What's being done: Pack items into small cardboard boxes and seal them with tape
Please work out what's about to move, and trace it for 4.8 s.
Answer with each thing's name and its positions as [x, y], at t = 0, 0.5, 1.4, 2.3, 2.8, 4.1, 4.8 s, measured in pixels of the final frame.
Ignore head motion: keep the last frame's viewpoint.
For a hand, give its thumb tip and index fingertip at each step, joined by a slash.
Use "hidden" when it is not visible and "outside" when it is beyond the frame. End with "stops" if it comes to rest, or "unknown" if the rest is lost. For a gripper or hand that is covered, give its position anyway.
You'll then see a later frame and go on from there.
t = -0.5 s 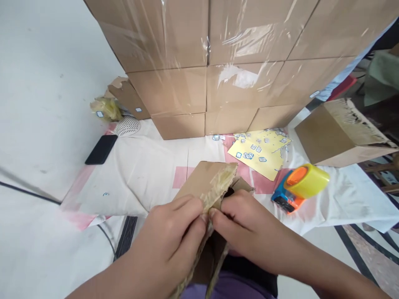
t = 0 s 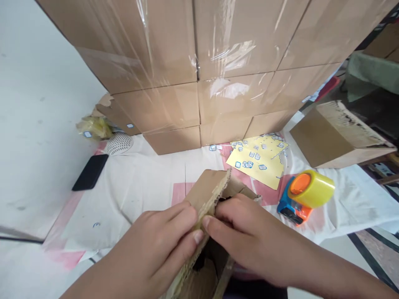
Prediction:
small brown cardboard box: [212, 228] [234, 224] [208, 227] [222, 226] [220, 225] [214, 205] [202, 207]
yellowish tape strip with cardboard scraps: [196, 233] [223, 224] [210, 236] [236, 245] [237, 234] [230, 239] [220, 246]
left hand: [196, 232]/[186, 253] [237, 224]/[212, 224] [219, 206]/[203, 219] [246, 209]/[242, 210] [244, 197]/[239, 207] [219, 211]/[223, 197] [206, 223]/[219, 216]
right hand: [203, 218]/[224, 247] [234, 217]/[245, 243] [228, 211]/[239, 222] [254, 215]/[261, 232] [249, 198]/[259, 210] [247, 212]/[236, 208] [226, 206]/[216, 191]

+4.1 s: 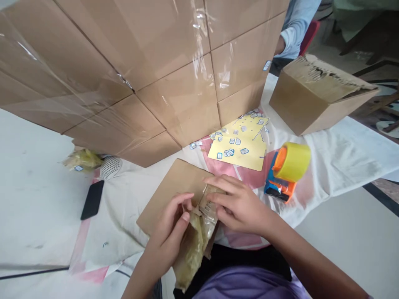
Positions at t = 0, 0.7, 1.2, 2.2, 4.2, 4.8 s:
small brown cardboard box: [180, 208] [178, 209] [174, 210] [172, 219] [194, 209] [184, 181]
yellowish tape strip with cardboard scraps: [197, 237] [189, 245] [174, 252] [173, 272] hidden [61, 271]
left hand: [185, 212]/[191, 197] [176, 226]/[189, 216] [158, 232]/[172, 223] [149, 261]/[162, 257] unknown
right hand: [217, 205]/[206, 203] [199, 203]/[188, 191] [189, 206]/[180, 195] [188, 220]/[179, 206] [182, 177]/[201, 174] [175, 177]/[167, 159]

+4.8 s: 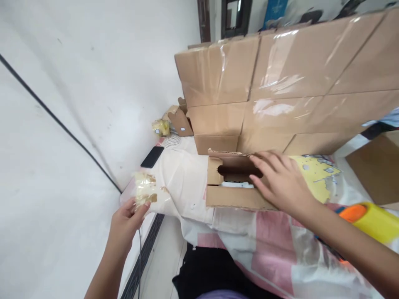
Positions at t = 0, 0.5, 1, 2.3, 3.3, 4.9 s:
yellowish tape strip with cardboard scraps: [147, 189] [187, 203] [256, 278] outside [291, 294] [178, 182]
left hand: [152, 201]/[148, 200] [187, 221]/[184, 220] [241, 280]/[252, 264] outside [280, 291]/[281, 298] [178, 183]/[177, 179]
right hand: [254, 173]/[253, 156] [218, 239]/[213, 211] unknown

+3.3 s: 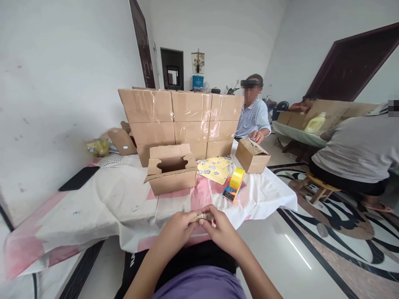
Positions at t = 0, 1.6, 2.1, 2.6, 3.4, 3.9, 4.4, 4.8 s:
small brown cardboard box: [171, 170] [171, 170] [171, 170] [171, 170] [172, 162] [177, 157] [174, 166] [168, 159]
yellowish tape strip with cardboard scraps: [202, 218] [117, 185] [96, 155] [99, 153] hidden hidden hidden hidden
left hand: [197, 221]/[199, 227] [117, 184]/[115, 185] [97, 156]/[95, 159] [97, 153]/[100, 161] [152, 163]/[153, 163] [162, 157]/[167, 155] [147, 168]/[146, 170] [149, 162]/[151, 175]
right hand: [201, 220]/[200, 219] [198, 201]/[199, 204] unknown

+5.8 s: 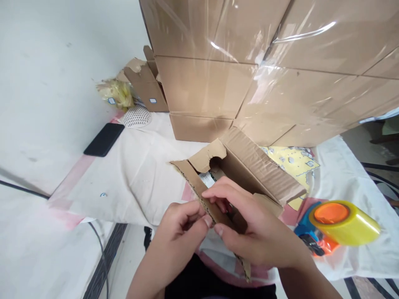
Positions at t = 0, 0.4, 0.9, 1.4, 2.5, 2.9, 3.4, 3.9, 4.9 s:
small brown cardboard box: [238, 187] [239, 185] [239, 186] [237, 185] [237, 190] [239, 193] [232, 192] [235, 196] [237, 200]
left hand: [213, 214]/[202, 236] [213, 208]/[207, 225] [215, 205]/[207, 225] [216, 206]/[210, 224] [177, 176]/[179, 197] [173, 167]/[178, 183] [176, 165]/[172, 182] [185, 167]/[182, 181] [190, 166]/[185, 179]
right hand: [220, 228]/[203, 202] [226, 214]/[213, 202] [227, 211]/[248, 230] [227, 208]/[248, 226] [203, 235]/[219, 224] [186, 189]/[192, 174] [178, 168]/[173, 169] [187, 162]/[179, 160] [192, 164]/[198, 169]

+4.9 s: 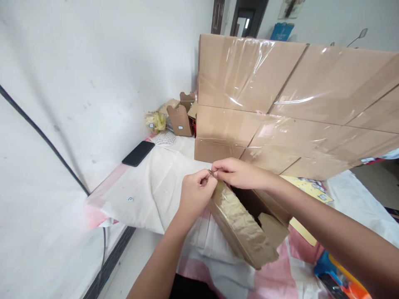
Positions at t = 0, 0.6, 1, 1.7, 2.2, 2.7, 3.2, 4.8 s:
small brown cardboard box: [249, 218] [259, 232] [264, 240] [278, 273] [264, 267] [257, 260] [252, 252] [229, 202]
yellowish packing tape strip: [240, 220] [250, 244] [256, 257] [252, 273] [235, 258] [225, 254] [229, 237] outside
left hand: [213, 179]/[208, 189] [217, 186]/[208, 201] [217, 193]/[213, 209] [223, 210]/[217, 225] [216, 205]/[210, 225] [209, 208]/[206, 198] [202, 203]/[200, 216] outside/[134, 293]
right hand: [215, 177]/[219, 181] [219, 185]/[226, 197] [225, 188]/[232, 202] [228, 205]/[231, 209] [232, 195]/[244, 207] [218, 202]/[226, 216] [221, 186]/[228, 198] [241, 166]/[243, 167]

